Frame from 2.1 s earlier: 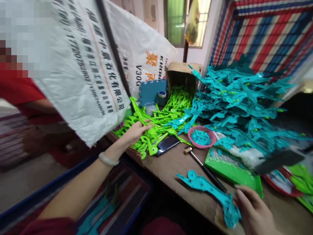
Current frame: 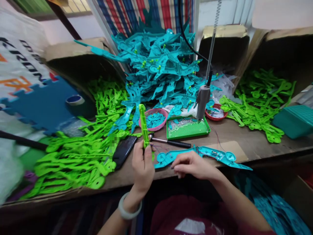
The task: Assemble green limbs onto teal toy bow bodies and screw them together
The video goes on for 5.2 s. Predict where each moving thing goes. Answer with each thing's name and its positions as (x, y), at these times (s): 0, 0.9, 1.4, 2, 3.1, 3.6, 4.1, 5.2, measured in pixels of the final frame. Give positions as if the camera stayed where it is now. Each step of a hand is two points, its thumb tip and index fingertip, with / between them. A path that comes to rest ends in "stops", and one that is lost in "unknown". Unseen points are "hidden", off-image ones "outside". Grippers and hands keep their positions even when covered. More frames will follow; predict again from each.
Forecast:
green plastic bow limb: (145, 132) (168, 131) (160, 134) (181, 157) (177, 149) (178, 141) (191, 192) (182, 159)
left hand: (148, 146)/(152, 143) (161, 148)/(164, 136) (164, 140)/(165, 138) (183, 159)/(187, 149) (181, 146)/(185, 146) (180, 145)/(181, 139) (191, 202)/(195, 198) (182, 169)/(185, 165)
right hand: (173, 161)/(173, 165) (182, 143)/(177, 133) (188, 139)/(186, 137) (187, 139)/(186, 145) (184, 146)/(182, 141) (181, 151)/(182, 156) (191, 168)/(194, 173) (183, 168)/(187, 172)

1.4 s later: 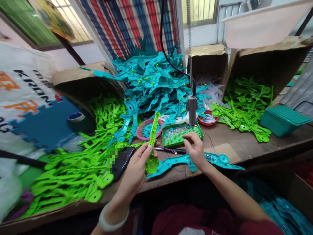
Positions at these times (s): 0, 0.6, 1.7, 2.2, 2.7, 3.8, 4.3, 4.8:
green plastic bow limb: (153, 140) (172, 160) (170, 154) (171, 146) (185, 194) (176, 164) (165, 153) (170, 157)
left hand: (156, 146)/(158, 144) (174, 162)/(179, 153) (172, 150)/(177, 151) (173, 149)/(174, 144) (185, 204)/(190, 202) (176, 173)/(180, 170) (166, 160)/(169, 160) (171, 164)/(174, 164)
right hand: (180, 144)/(177, 142) (177, 144)/(176, 149) (176, 150)/(173, 146) (174, 156)/(175, 160) (184, 171)/(187, 176) (177, 173)/(181, 176) (174, 174)/(175, 178) (182, 154)/(182, 159)

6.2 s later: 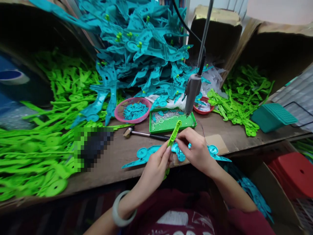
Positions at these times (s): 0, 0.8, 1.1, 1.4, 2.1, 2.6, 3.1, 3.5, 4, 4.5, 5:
teal toy bow body: (179, 151) (179, 151) (179, 151) (179, 151) (179, 151) (179, 151) (180, 147) (187, 150) (185, 147) (184, 147) (186, 148)
green plastic bow limb: (171, 140) (173, 141) (174, 142) (175, 144) (173, 145) (173, 150) (104, 148) (128, 153) (130, 158) (130, 154) (130, 154)
left hand: (172, 147)/(177, 146) (172, 147)/(171, 157) (172, 151)/(172, 157) (172, 153)/(174, 154) (172, 155)/(173, 165) (172, 162)/(175, 170) (121, 150)/(122, 151) (140, 156)/(140, 162) (140, 160)/(140, 167) (143, 160)/(141, 165) (140, 164)/(141, 160)
right hand: (178, 138)/(177, 143) (178, 142)/(175, 144) (178, 144)/(173, 147) (178, 145)/(178, 150) (175, 149)/(175, 149) (172, 148)/(173, 147) (123, 151)/(125, 143) (157, 165)/(152, 158) (157, 166)/(153, 157) (144, 167)/(139, 159) (145, 164)/(144, 167)

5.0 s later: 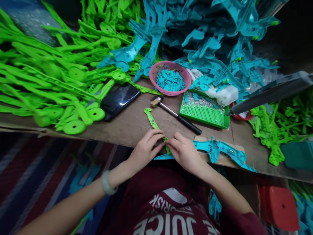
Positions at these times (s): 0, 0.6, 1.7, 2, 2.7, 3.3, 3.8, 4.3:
teal toy bow body: (213, 149) (213, 149) (213, 149) (213, 149) (215, 145) (206, 152) (207, 157) (205, 155)
left hand: (162, 142)/(165, 138) (162, 142)/(165, 142) (174, 149)/(175, 142) (174, 148)/(173, 145) (174, 145)/(179, 144) (176, 138)/(177, 139) (175, 143)/(179, 143) (178, 146)/(177, 147)
right hand: (168, 144)/(165, 146) (174, 142)/(170, 145) (178, 142)/(179, 145) (178, 146)/(176, 149) (187, 143)/(181, 146) (181, 139)/(180, 138) (183, 141)/(178, 145) (184, 140)/(181, 143)

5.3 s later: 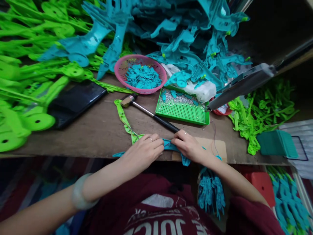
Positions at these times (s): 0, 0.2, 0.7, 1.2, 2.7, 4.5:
teal toy bow body: (185, 155) (186, 157) (195, 148) (199, 149) (198, 148) (199, 145)
green plastic bow limb: (129, 129) (129, 129) (129, 127) (129, 127) (130, 126) (133, 125)
left hand: (162, 149)/(160, 153) (162, 149)/(162, 152) (162, 150)/(165, 152) (163, 150)/(167, 149) (163, 150)/(168, 151) (163, 150)/(168, 147)
right hand: (174, 143)/(172, 148) (173, 144)/(171, 149) (171, 143)/(168, 147) (173, 143)/(172, 146) (171, 140)/(170, 143) (179, 150)/(177, 152)

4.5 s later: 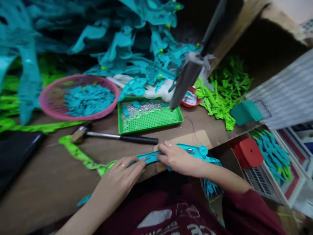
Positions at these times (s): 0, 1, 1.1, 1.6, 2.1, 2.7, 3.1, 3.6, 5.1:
teal toy bow body: (177, 149) (164, 152) (163, 154) (164, 150) (163, 151) (164, 148) (166, 148) (169, 153) (150, 156)
green plastic bow limb: (90, 163) (87, 165) (85, 167) (86, 165) (85, 166) (86, 166) (85, 166) (84, 166) (80, 169)
translucent white plastic cover: hidden (218, 70) (220, 84) (180, 127) (180, 127) (180, 127) (180, 127) (183, 116) outside
left hand: (141, 171)/(148, 164) (142, 167)/(138, 170) (141, 168)/(140, 168) (136, 169)/(137, 165) (136, 171)/(138, 172) (137, 170)/(139, 172) (137, 170)/(143, 166) (143, 168)/(143, 167) (51, 209)/(66, 195)
right hand: (162, 161)/(161, 162) (218, 68)/(222, 65) (228, 89)/(229, 85) (153, 165)/(152, 163) (141, 163)/(142, 165) (148, 162)/(144, 160) (148, 163)/(141, 160) (183, 124)/(185, 117) outside/(72, 225)

